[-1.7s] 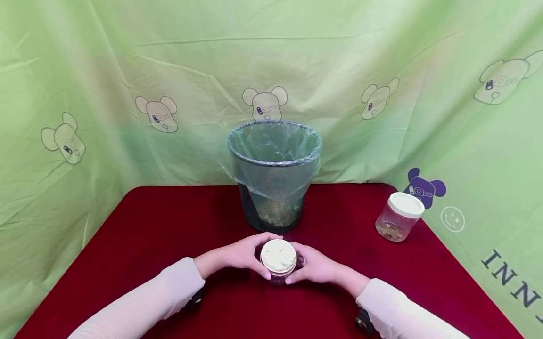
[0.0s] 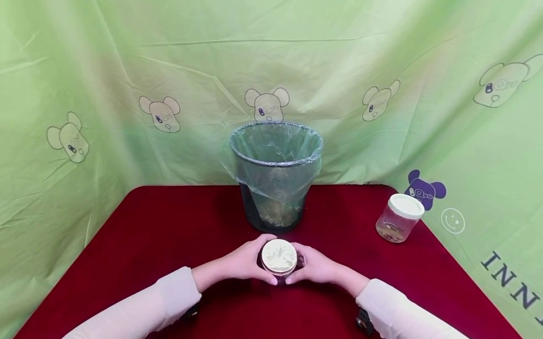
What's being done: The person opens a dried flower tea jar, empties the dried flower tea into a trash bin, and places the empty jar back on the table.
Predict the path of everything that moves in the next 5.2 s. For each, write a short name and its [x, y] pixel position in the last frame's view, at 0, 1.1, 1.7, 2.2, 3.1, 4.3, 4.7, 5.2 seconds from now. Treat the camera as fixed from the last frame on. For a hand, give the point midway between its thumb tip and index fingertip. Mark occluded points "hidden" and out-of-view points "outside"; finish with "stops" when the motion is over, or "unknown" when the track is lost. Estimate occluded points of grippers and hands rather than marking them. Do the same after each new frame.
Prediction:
gold metal jar lid: [278, 256] [279, 256] [278, 253] [267, 245] [243, 235] [243, 238] stops
left hand: [282, 259] [284, 262] [284, 259] [272, 249] [247, 239] [246, 243] stops

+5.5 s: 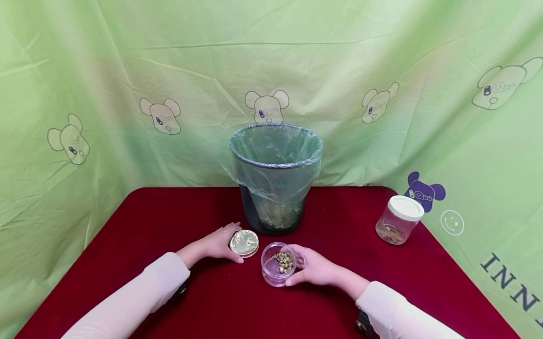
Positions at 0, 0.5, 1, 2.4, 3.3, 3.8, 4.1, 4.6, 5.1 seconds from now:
short clear plastic jar: [279, 265] [278, 265] [279, 264] [278, 265] [278, 265] [279, 265] [282, 260] [296, 240] [319, 213]
dried flower tea buds: [283, 261] [284, 261] [283, 260] [283, 262] [283, 262] [284, 262] [287, 257] [302, 238] [325, 211]
left hand: [247, 246] [244, 238] [242, 205] [236, 138] stops
right hand: [288, 268] [288, 268] [289, 268] [289, 268] [288, 269] [288, 269] [292, 264] [307, 243] [329, 217]

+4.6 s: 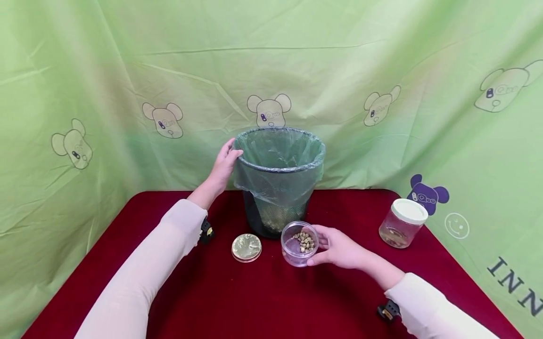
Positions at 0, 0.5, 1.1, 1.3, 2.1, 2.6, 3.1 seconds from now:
short clear plastic jar: [300, 244] [322, 216] [343, 187] [348, 176] [336, 134] [322, 124] [314, 122]
dried flower tea buds: [305, 242] [328, 214] [349, 184] [354, 173] [338, 143] [323, 132] [315, 131]
right hand: [310, 247] [332, 220] [354, 190] [359, 180] [346, 143] [334, 131] [327, 127]

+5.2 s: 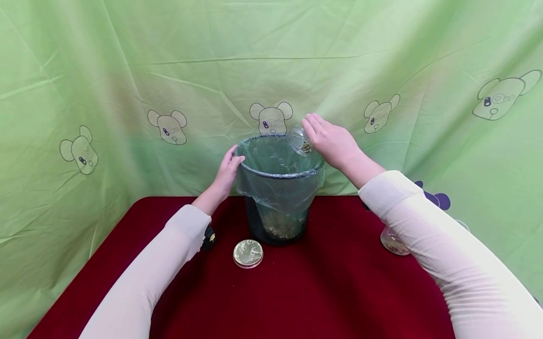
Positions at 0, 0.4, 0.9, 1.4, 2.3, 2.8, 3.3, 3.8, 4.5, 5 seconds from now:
short clear plastic jar: [305, 138] [303, 137] [301, 137] [299, 135] [295, 135] [292, 137] [295, 135] [297, 133] [305, 127] [314, 124]
right hand: [318, 126] [315, 125] [310, 128] [306, 129] [295, 133] [291, 138] [296, 135] [299, 131] [324, 116] [327, 127]

